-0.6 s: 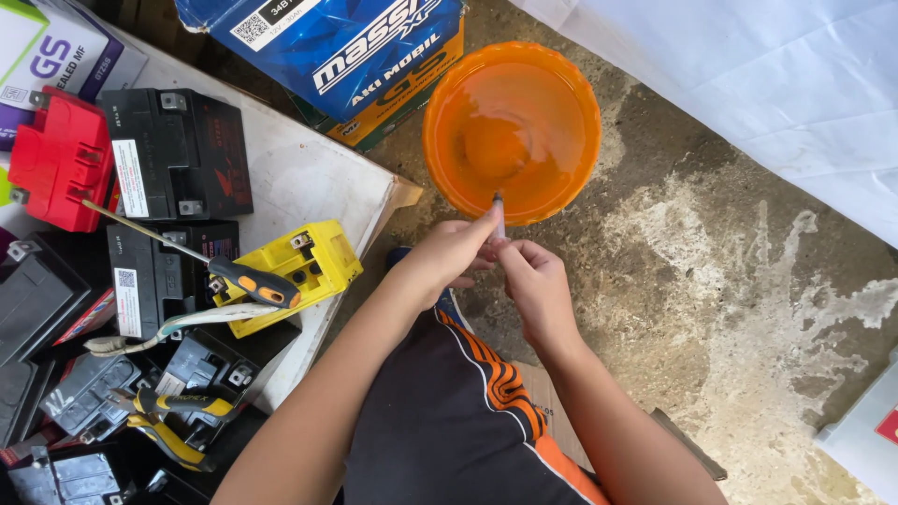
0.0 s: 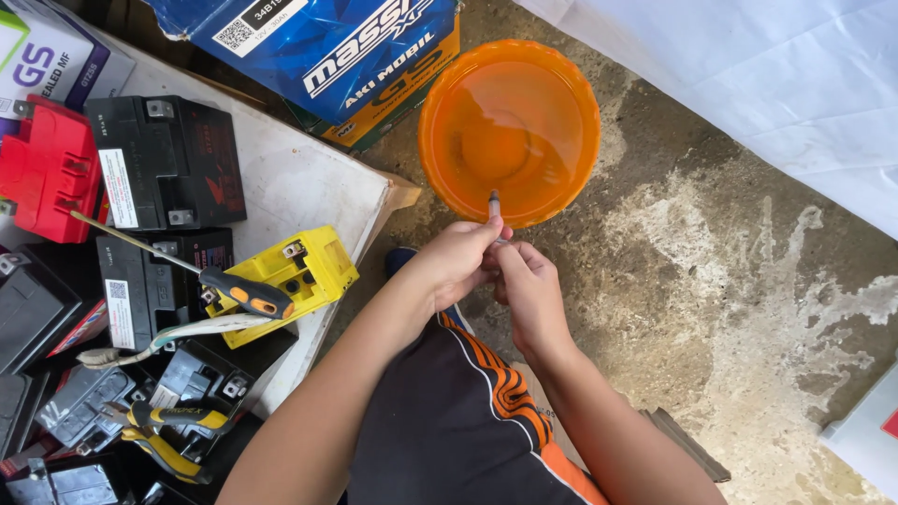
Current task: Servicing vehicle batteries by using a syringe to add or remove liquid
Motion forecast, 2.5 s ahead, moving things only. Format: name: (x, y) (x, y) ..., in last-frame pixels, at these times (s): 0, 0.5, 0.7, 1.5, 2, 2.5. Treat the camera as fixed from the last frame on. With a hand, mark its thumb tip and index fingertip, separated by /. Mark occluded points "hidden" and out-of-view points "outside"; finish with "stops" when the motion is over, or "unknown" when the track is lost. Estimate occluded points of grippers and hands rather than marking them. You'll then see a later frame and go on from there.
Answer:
clear plastic syringe: (495, 222) (492, 234) (493, 240) (500, 236) (510, 235) (541, 258)
left hand: (499, 214)/(514, 237) (488, 209)/(499, 234) (489, 209)/(500, 234) (500, 213)/(518, 230) (514, 232)/(525, 228) (536, 267)/(540, 270)
right hand: (494, 242)/(488, 256) (493, 261)/(487, 277) (496, 275)/(488, 289) (496, 300)/(494, 307) (493, 305)/(537, 249) (491, 320)/(536, 284)

